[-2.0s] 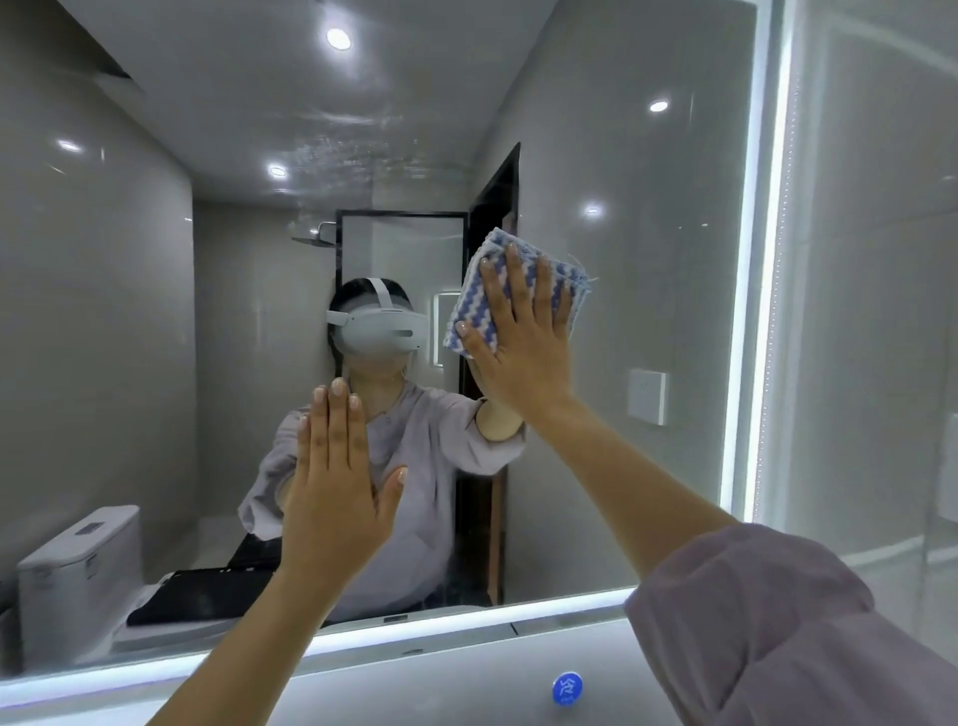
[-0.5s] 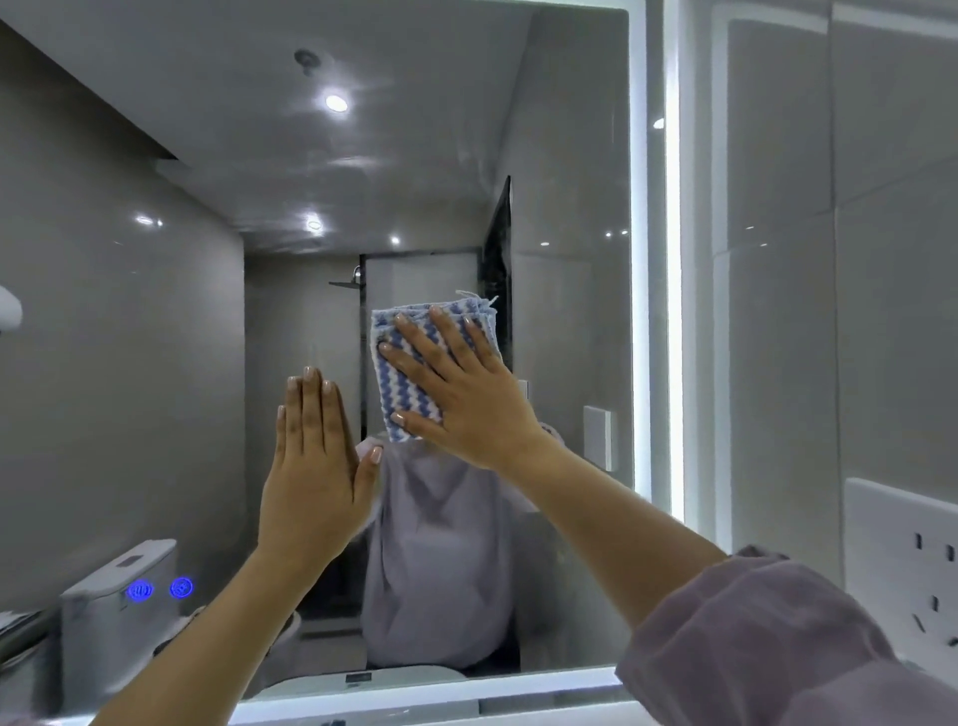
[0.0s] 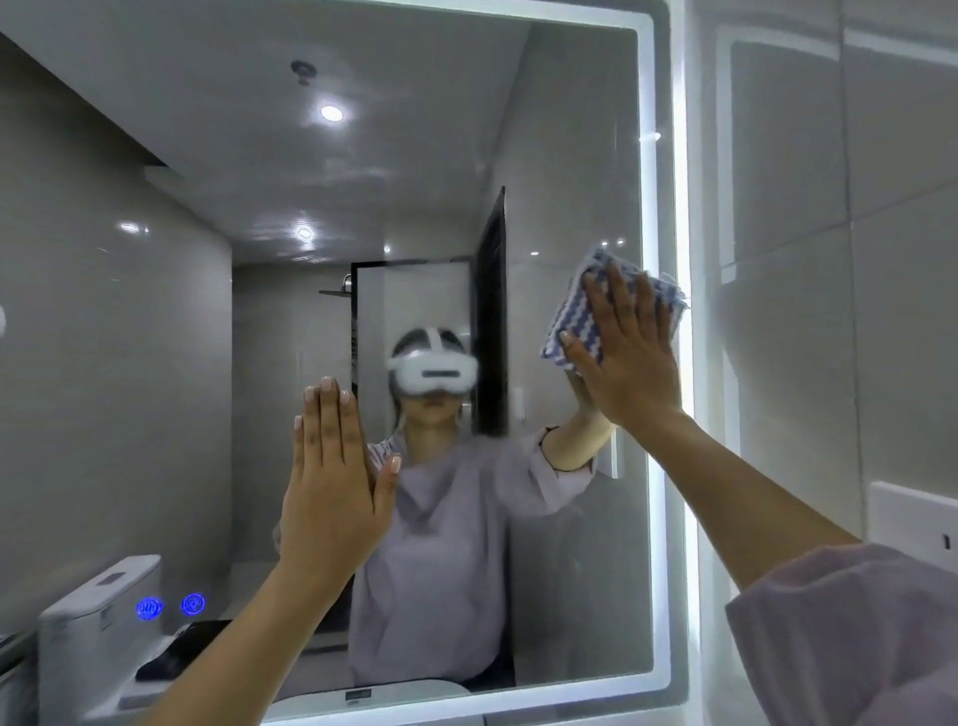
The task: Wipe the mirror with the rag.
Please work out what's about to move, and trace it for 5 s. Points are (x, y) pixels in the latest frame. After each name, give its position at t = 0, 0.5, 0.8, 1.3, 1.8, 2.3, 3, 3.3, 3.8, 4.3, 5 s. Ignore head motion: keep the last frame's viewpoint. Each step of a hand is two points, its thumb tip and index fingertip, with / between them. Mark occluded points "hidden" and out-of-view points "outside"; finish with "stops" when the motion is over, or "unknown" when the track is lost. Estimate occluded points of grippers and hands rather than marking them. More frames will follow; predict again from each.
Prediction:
blue and white striped rag: (614, 316) (594, 298) (462, 258) (456, 237) (613, 222) (587, 209) (331, 239) (360, 242) (579, 239) (603, 270) (473, 453)
right hand: (564, 336)/(600, 274) (544, 302)/(588, 253) (405, 281)/(438, 208) (409, 264)/(419, 193) (567, 229)/(605, 176) (538, 213)/(576, 158) (279, 281)/(283, 202) (314, 282)/(317, 206) (532, 257)/(561, 199) (554, 284)/(589, 232) (418, 483)/(438, 413)

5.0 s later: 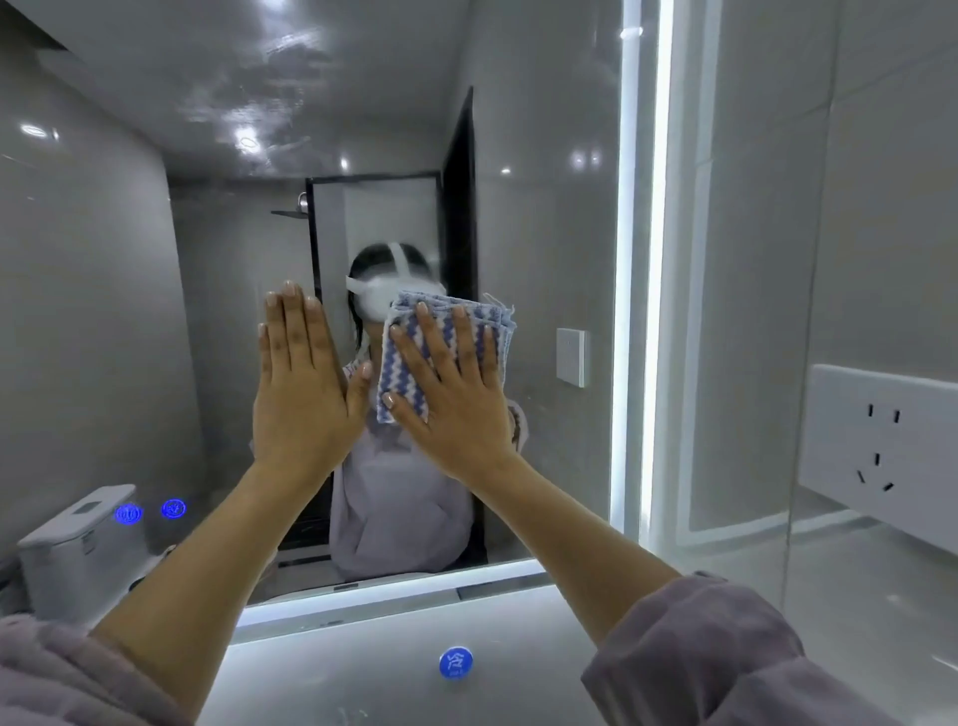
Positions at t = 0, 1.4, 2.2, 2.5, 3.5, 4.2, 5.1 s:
blue and white striped rag: (445, 359) (459, 421) (545, 444) (602, 453) (427, 533) (607, 530) (601, 447)
right hand: (391, 389)/(408, 320) (409, 447)/(428, 381) (504, 471)/(517, 412) (569, 471)/(592, 416) (390, 570)/(391, 506) (565, 549)/(586, 492) (562, 463)/(596, 413)

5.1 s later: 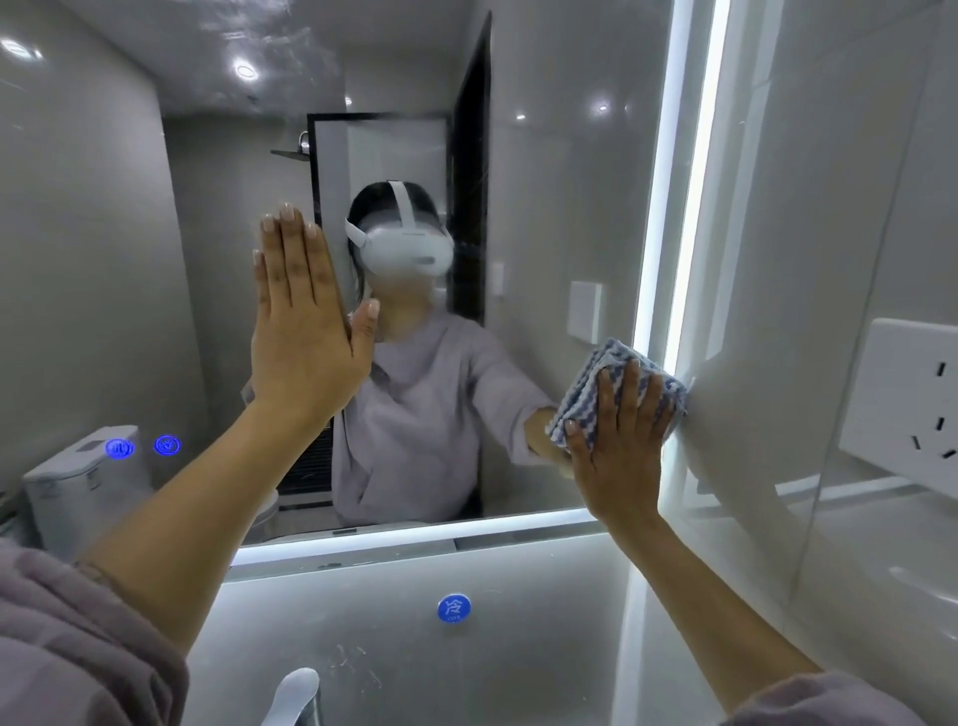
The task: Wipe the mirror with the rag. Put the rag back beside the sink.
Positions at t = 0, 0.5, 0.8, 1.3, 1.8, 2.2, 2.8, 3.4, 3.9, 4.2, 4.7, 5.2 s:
blue and white striped rag: (617, 404) (479, 382) (540, 358) (631, 326) (543, 338) (498, 337) (555, 675) outside outside outside outside outside
left hand: (370, 289)/(299, 218) (373, 292)/(300, 217) (371, 294)/(300, 218) (370, 292)/(298, 217) (372, 295)/(303, 220) (366, 316)/(303, 240) outside outside outside outside outside outside
right hand: (574, 420)/(614, 369) (423, 412)/(444, 342) (493, 386)/(513, 319) (587, 341)/(628, 283) (475, 372)/(529, 293) (455, 366)/(462, 307) (611, 613)/(536, 606) outside outside outside outside outside

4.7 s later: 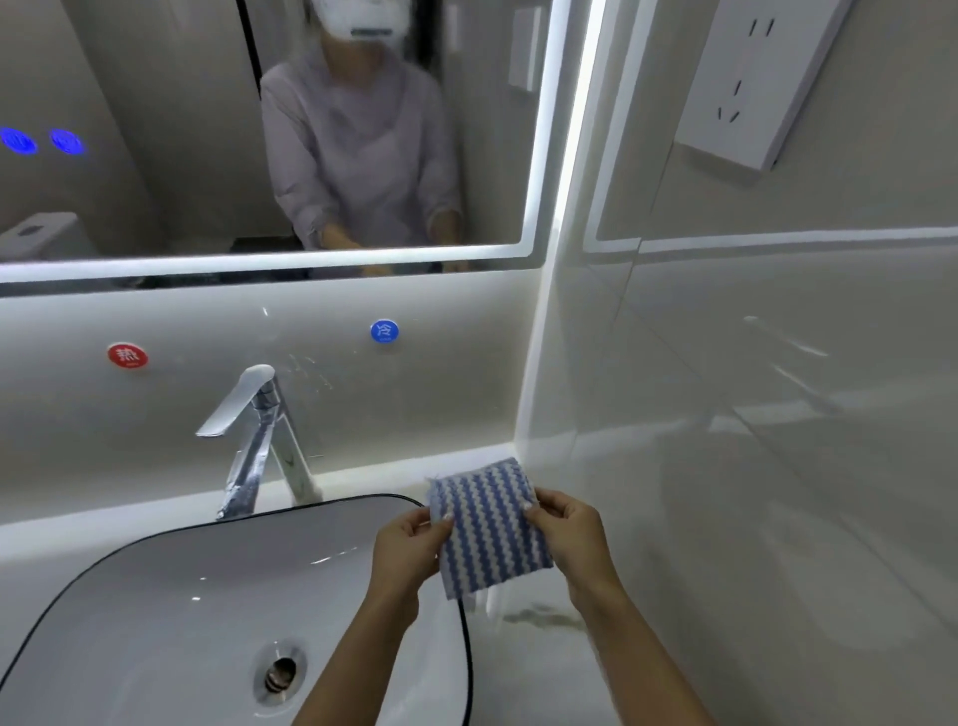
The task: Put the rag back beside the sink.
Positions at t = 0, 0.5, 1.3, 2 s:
blue and white striped rag: (489, 527) (494, 501) (488, 520) (488, 519)
left hand: (449, 518)/(451, 515) (466, 491)/(468, 501) (457, 514)/(462, 519) (482, 541)/(453, 519)
right hand: (525, 507)/(519, 491) (525, 487)/(521, 479) (513, 515)/(506, 510) (499, 544)/(519, 505)

